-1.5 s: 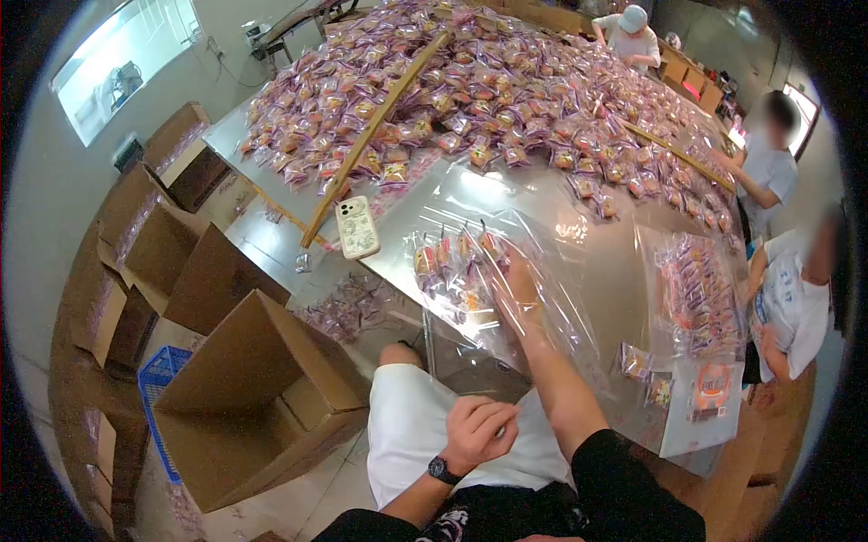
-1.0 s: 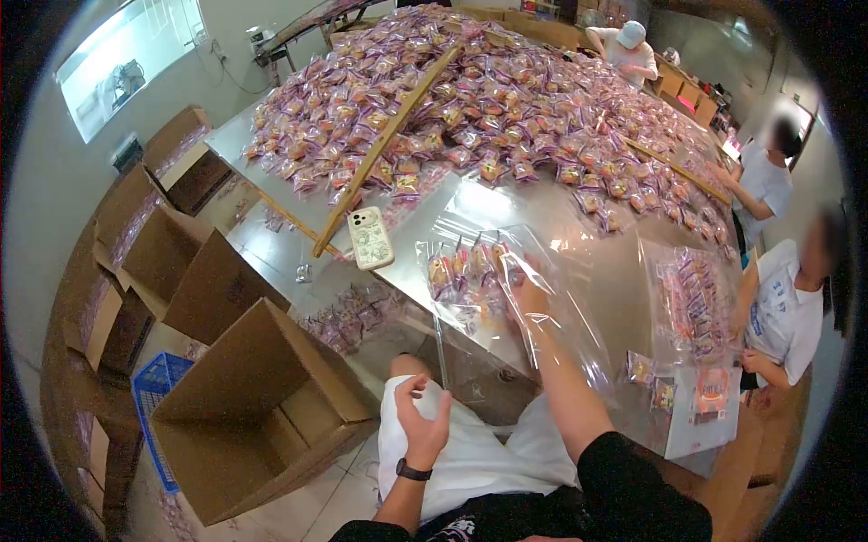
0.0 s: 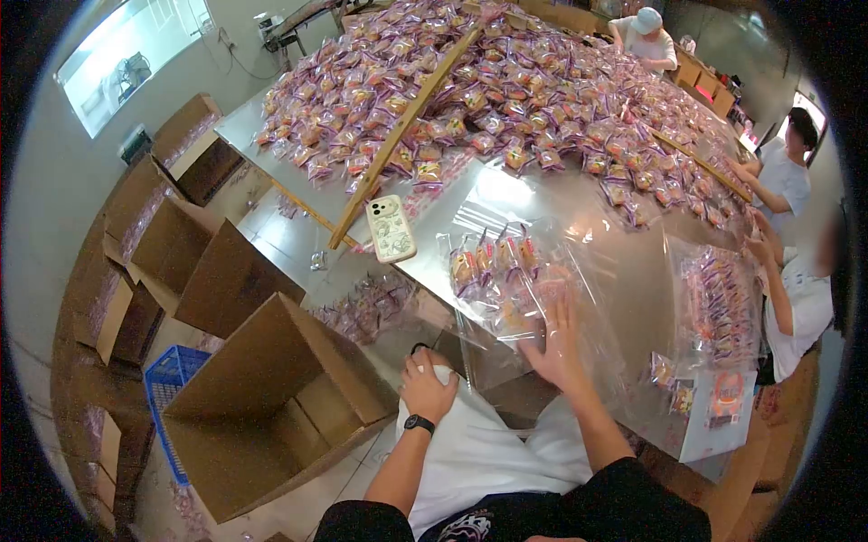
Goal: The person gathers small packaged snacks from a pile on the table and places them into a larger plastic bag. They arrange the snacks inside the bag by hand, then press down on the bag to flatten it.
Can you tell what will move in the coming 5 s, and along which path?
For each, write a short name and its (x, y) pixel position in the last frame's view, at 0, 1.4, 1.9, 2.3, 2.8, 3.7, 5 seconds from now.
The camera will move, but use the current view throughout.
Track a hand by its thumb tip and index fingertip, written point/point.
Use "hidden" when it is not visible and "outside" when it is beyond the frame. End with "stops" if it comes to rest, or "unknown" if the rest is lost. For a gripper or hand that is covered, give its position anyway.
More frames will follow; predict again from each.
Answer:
left hand: (454, 376)/(422, 349) (457, 357)/(437, 343) (457, 385)/(448, 385) (466, 386)/(457, 386) (469, 393)/(459, 395) (417, 350)/(404, 339) (425, 353)/(419, 350)
right hand: (525, 336)/(550, 297) (587, 170)/(626, 152) (546, 134)/(577, 109) (542, 151)/(555, 110) (532, 147)/(551, 110) (556, 123)/(563, 111) (627, 318)/(646, 288)

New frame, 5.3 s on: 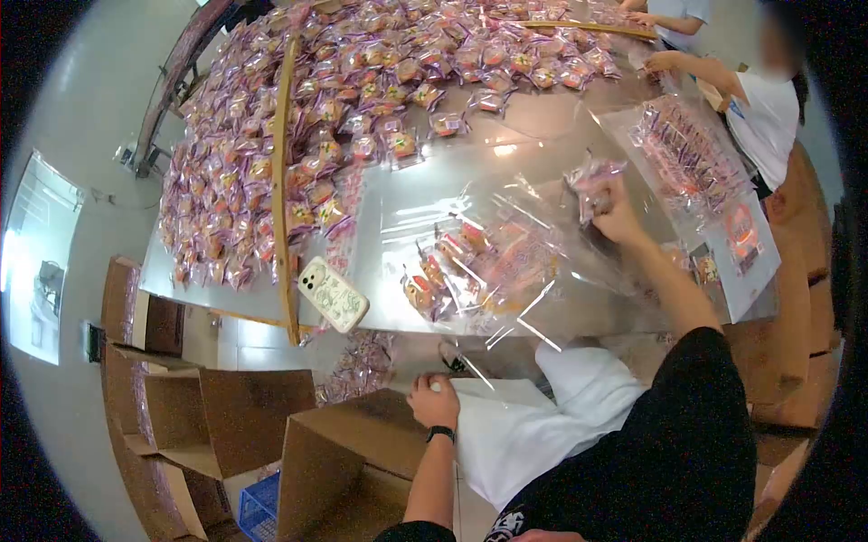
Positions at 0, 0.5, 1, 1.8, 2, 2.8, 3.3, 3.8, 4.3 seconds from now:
handful of purple-wrapped snacks: (594, 186) (601, 193) (595, 190) (589, 188) (584, 186) (596, 191) (607, 198) stops
left hand: (439, 375)/(434, 375) (443, 368)/(437, 370) (455, 370)/(439, 373) (526, 430)/(522, 427) (539, 438)/(538, 431) (618, 421)/(616, 413) (582, 367)/(553, 350) (568, 342)/(541, 327) (545, 335)/(557, 330)
right hand: (590, 210)/(594, 178) (598, 221)/(599, 188) (587, 220)/(592, 182) (585, 210)/(586, 185) (578, 210)/(577, 183) (588, 219)/(589, 203) (592, 224)/(600, 195) (595, 227)/(603, 195) (591, 228)/(612, 185)

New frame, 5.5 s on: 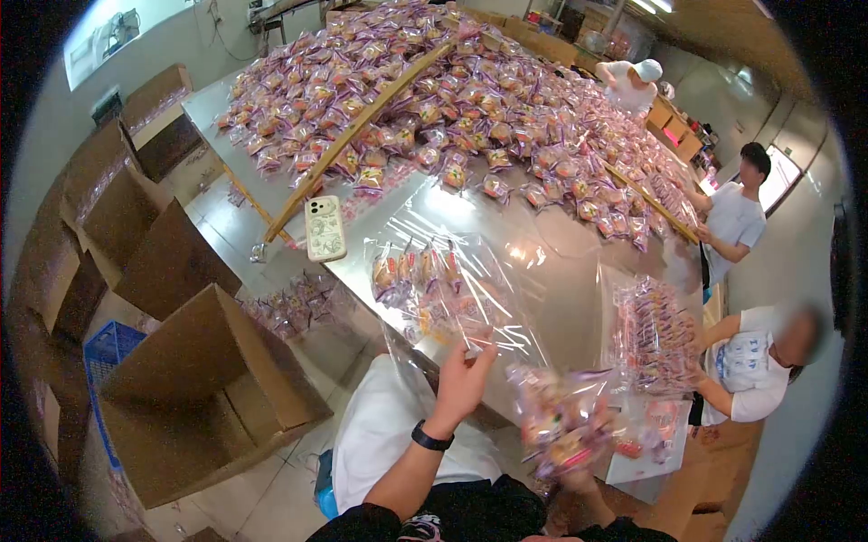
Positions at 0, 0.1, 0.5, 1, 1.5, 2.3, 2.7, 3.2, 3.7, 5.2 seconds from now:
large clear plastic bag: (445, 301) (446, 304) (440, 308) (451, 312) (459, 314) stops
handful of purple-wrapped snacks: (563, 420) (539, 430) (490, 418) (474, 341) (475, 321) (489, 336) (480, 340) stops
left hand: (492, 347)/(490, 350) (491, 345)/(489, 344) (471, 331)/(464, 325) (469, 324)/(456, 309) (468, 343)/(437, 330) (494, 358)/(462, 325) (463, 344)/(445, 326) (456, 338)/(443, 323) (499, 366)/(469, 331) (468, 342)/(448, 336)
right hand: (562, 445)/(556, 405) (527, 455)/(518, 417) (461, 427)/(492, 379) (459, 369)/(484, 326) (470, 346)/(506, 299) (471, 360)/(522, 328) (467, 365)/(517, 330) (470, 369)/(507, 332) (475, 367)/(509, 332) (486, 367)/(504, 340)

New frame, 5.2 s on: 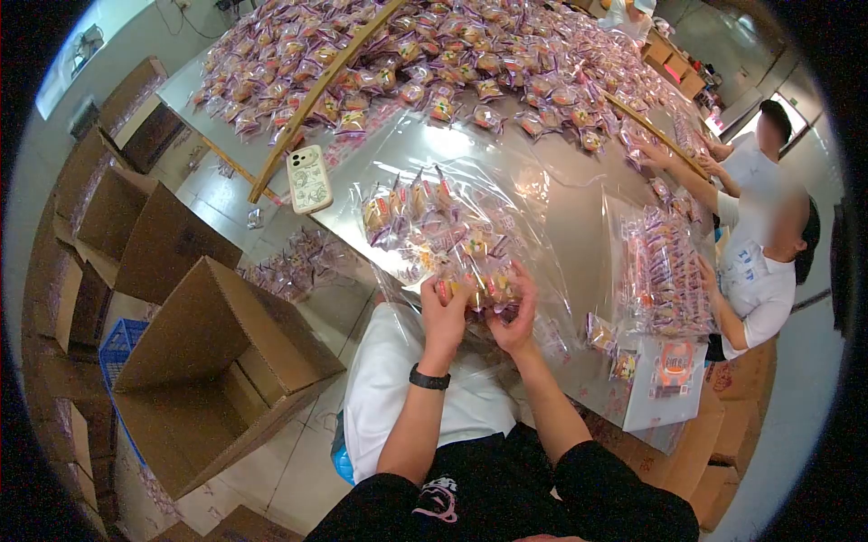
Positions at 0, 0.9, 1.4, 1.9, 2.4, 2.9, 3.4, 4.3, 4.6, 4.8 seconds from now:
large clear plastic bag: (456, 257) (458, 255) (457, 259) (458, 258) (459, 255) (459, 257) (456, 257) (445, 257) (449, 267) (452, 275)
handful of purple-wrapped snacks: (477, 285) (466, 275) (460, 275) (474, 281) (473, 279) (473, 275) (453, 278) (476, 282) stops
left hand: (467, 281)/(446, 276) (500, 293)/(425, 262) (485, 286)/(412, 255) (478, 280)/(449, 254) (502, 303)/(442, 257) (501, 302)/(444, 254) (458, 288)/(397, 258) (483, 299)/(422, 259) stops
right hand: (490, 307)/(507, 277) (488, 309)/(500, 276) (486, 316)/(497, 274) (474, 315)/(501, 273) (467, 315)/(500, 271) (461, 324)/(495, 279) (475, 305)/(499, 272) (532, 271)/(523, 261) (530, 269)/(515, 261) (525, 278)/(513, 268)

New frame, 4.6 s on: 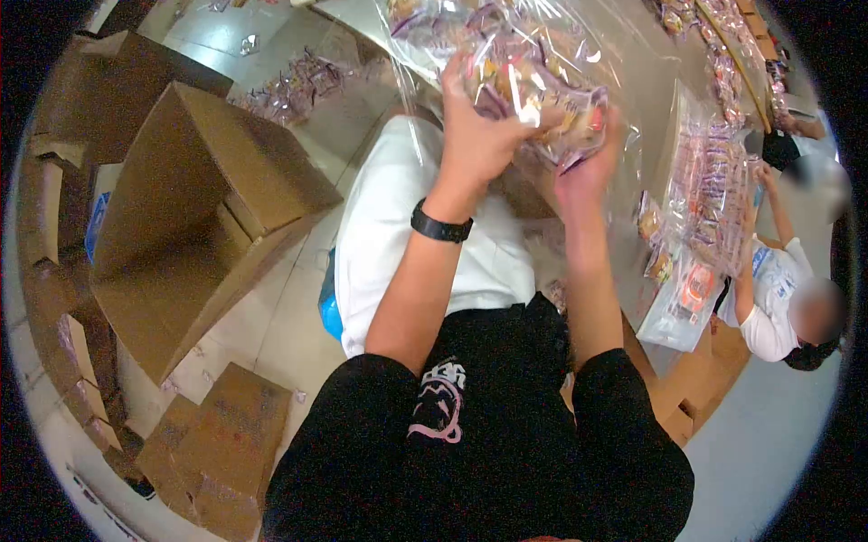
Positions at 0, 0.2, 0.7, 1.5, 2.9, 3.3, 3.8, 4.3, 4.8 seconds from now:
large clear plastic bag: (509, 75) (510, 85) (529, 99) (529, 80) (521, 71) (513, 67) (515, 64) (518, 54) (513, 48)
handful of purple-wrapped snacks: (533, 102) (532, 102) (542, 109) (540, 125) (528, 178) (540, 135) (531, 111) (526, 107) (523, 76)
left hand: (556, 116)/(473, 53) (554, 121)/(468, 56) (564, 132)/(498, 60) (548, 96)/(483, 68) (542, 132)/(529, 108) (514, 103)/(513, 80) (512, 95)/(510, 70) (520, 111)/(500, 71) (513, 69)/(509, 63)
right hand: (612, 114)/(591, 97) (604, 121)/(587, 104) (597, 131)/(595, 101) (543, 187)/(575, 111) (525, 241)/(509, 180) (541, 200)/(563, 136) (544, 151)/(570, 96) (532, 136)/(558, 75) (527, 82)/(547, 44)

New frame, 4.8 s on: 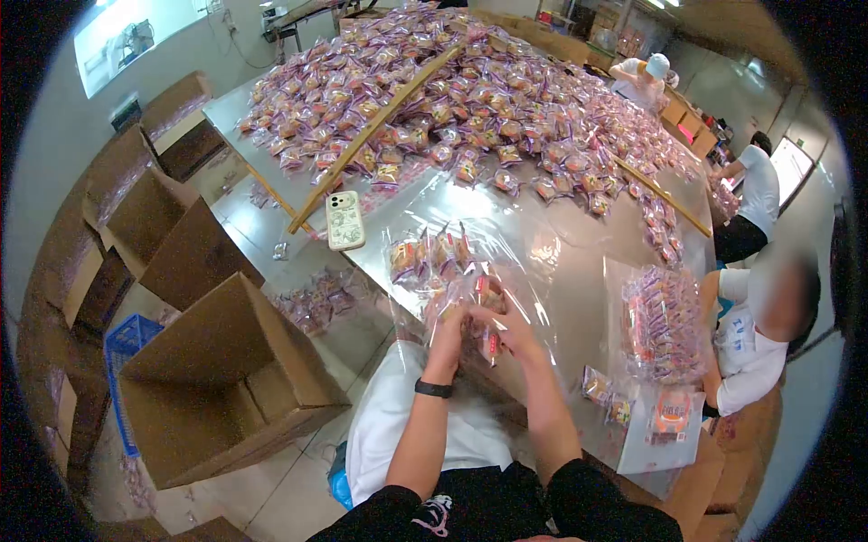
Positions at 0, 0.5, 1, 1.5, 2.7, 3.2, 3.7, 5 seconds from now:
large clear plastic bag: (464, 291) (467, 298) (466, 299) (479, 302) (481, 307) (482, 294) stops
handful of purple-wrapped snacks: (472, 309) (467, 309) (463, 307) (462, 299) (491, 322) (499, 304) (485, 300) (485, 295)
left hand: (464, 306)/(465, 301) (452, 301)/(431, 289) (471, 313)/(441, 285) (461, 310)/(420, 288) (466, 295)/(436, 287) (502, 286)/(458, 284) (491, 295)/(444, 287) (486, 290)/(468, 277)
right hand: (471, 314)/(486, 283) (469, 324)/(485, 283) (470, 334)/(479, 290) (477, 317)/(493, 286) (487, 380)/(497, 378) (530, 329)/(541, 323) (494, 345)/(510, 309) (482, 317)/(506, 275)

